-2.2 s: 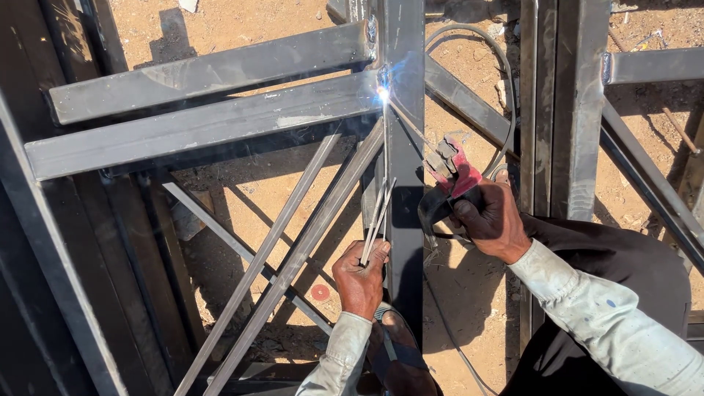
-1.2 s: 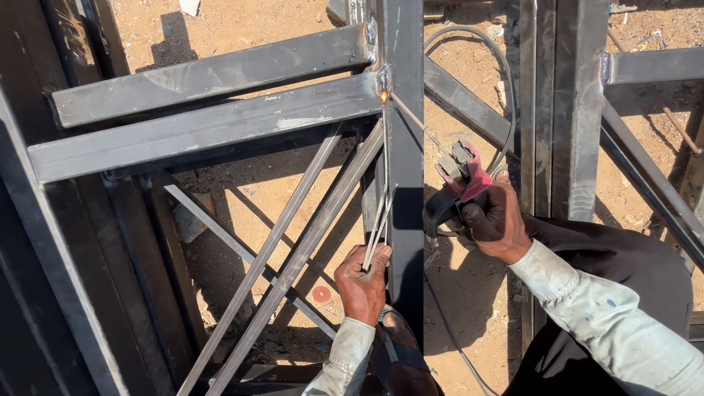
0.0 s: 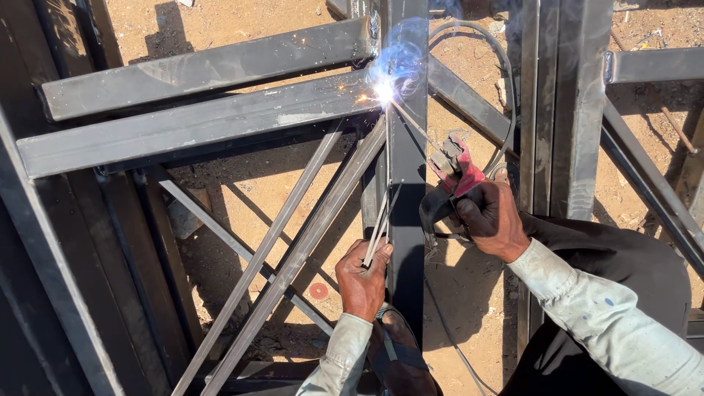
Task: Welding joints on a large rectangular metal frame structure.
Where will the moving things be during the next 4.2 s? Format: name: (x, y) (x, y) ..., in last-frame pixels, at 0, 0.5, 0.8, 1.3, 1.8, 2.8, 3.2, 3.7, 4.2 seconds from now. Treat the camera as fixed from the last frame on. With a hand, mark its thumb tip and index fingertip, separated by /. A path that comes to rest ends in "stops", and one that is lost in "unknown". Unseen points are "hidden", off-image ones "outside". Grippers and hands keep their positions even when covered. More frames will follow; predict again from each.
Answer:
right hand: (458, 205)/(463, 211) (457, 205)/(457, 210) (456, 204)/(457, 209) (469, 210)/(476, 219) (461, 203)/(467, 214) (457, 199)/(458, 211) (470, 204)/(478, 216) (464, 200)/(470, 213) (461, 197)/(457, 209)

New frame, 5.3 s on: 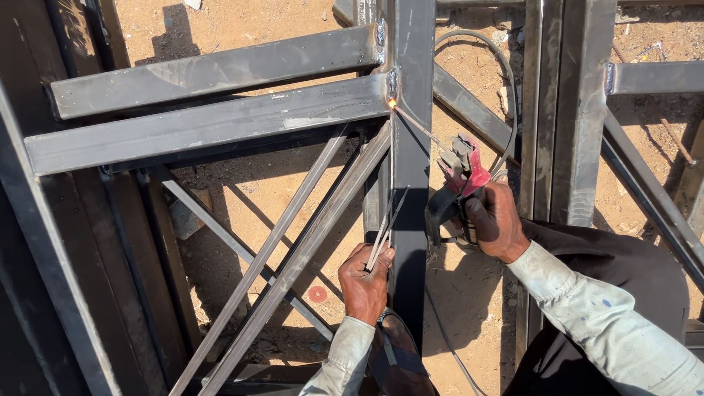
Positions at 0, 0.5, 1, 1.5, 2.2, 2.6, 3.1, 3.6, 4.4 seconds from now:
red and black electrode holder: (471, 179) (466, 175) (464, 175) (463, 173) (464, 174) (460, 174) (458, 173) stops
right hand: (471, 203)/(470, 211) (463, 197)/(460, 209) (461, 196)/(462, 208) (461, 195)/(457, 205) (463, 196)/(462, 205) (459, 195)/(459, 206) stops

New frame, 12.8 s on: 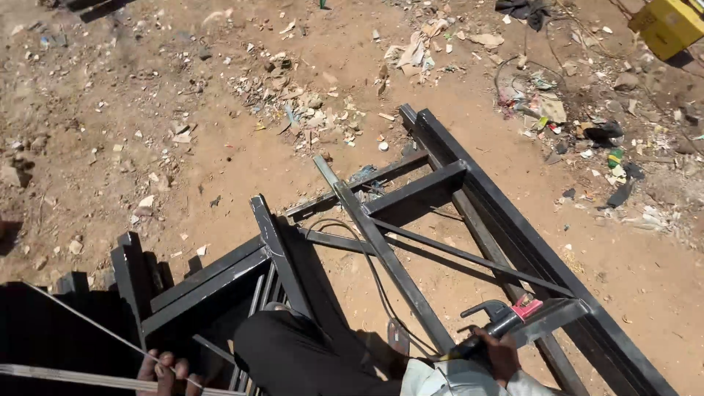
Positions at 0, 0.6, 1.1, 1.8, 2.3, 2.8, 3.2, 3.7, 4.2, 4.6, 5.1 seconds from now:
red and black electrode holder: (503, 324) (415, 245) (402, 247) (433, 250) (403, 250) (401, 250) (435, 238) (444, 251) (408, 273) (309, 286) (260, 271)
bunch of thin welding rods: (110, 382) outside outside outside outside outside outside outside outside (88, 270) (166, 241)
left hand: (164, 380)/(157, 365) outside outside outside outside outside outside outside outside (118, 261)/(111, 263) (189, 264)/(190, 262)
right hand: (478, 333)/(476, 331) (406, 264)/(406, 262) (396, 265)/(394, 255) (426, 263)/(425, 263) (402, 272)/(400, 258) (403, 268)/(404, 268) (434, 254)/(434, 258) (445, 252)/(435, 265) (414, 274)/(401, 288) (314, 298)/(320, 284) (255, 285)/(270, 275)

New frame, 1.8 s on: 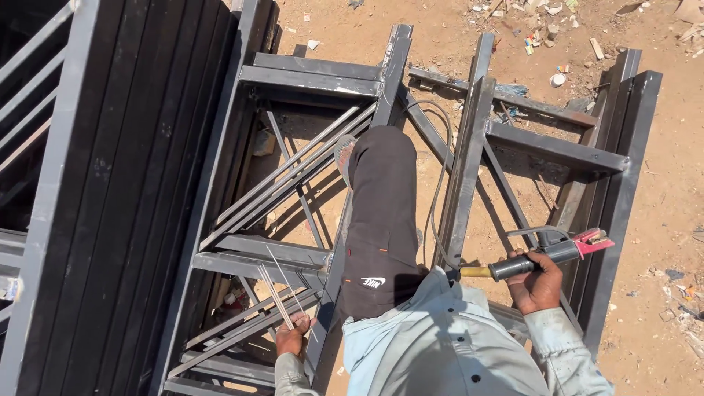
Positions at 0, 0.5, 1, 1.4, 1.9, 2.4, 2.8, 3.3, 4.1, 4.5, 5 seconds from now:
red and black electrode holder: (552, 254) (538, 232) (545, 232) (587, 255) (590, 276) (532, 256) (421, 175) (384, 120) (376, 117) (370, 97) (373, 101)
bunch of thin welding rods: (277, 297) (245, 315) (172, 355) (177, 298) (267, 217) (252, 125) outside (340, 16) (338, 97) (314, 72) (323, 82)
left hand: (308, 319)/(305, 316) (285, 329)/(281, 327) (230, 340)/(226, 334) (255, 303)/(250, 296) (340, 262)/(325, 254) (317, 191)/(313, 174) outside (343, 57)/(344, 56) (340, 119)/(343, 122) (324, 96)/(325, 100) (326, 105)/(327, 108)
right hand: (532, 256)/(529, 254) (516, 246)/(526, 233) (530, 248)/(527, 247) (570, 265)/(562, 267) (593, 279)/(564, 276) (540, 265)/(507, 259) (418, 188)/(431, 182) (373, 128)/(389, 131) (366, 119)/(381, 127) (361, 104)/(379, 105) (366, 106)/(383, 110)

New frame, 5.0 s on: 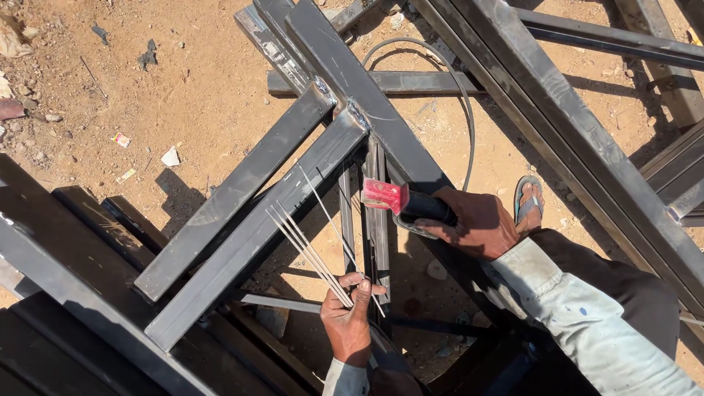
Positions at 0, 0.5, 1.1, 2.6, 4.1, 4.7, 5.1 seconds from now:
red and black electrode holder: (409, 205) (484, 226) (435, 238) (496, 225) (452, 260) (449, 250) (409, 213)
bunch of thin welding rods: (313, 257) (384, 221) (385, 203) (140, 83) (208, 70) (318, 224) (300, 241)
left hand: (366, 280)/(362, 276) (432, 253)/(429, 243) (436, 246)/(436, 232) (202, 118)/(195, 121) (266, 78)/(260, 83) (334, 273)/(332, 266) (332, 279)/(331, 269)
right hand: (421, 227)/(433, 198) (483, 249)/(492, 234) (446, 264)/(462, 230) (487, 247)/(489, 218) (446, 285)/(457, 249) (448, 276)/(457, 242) (424, 235)/(436, 204)

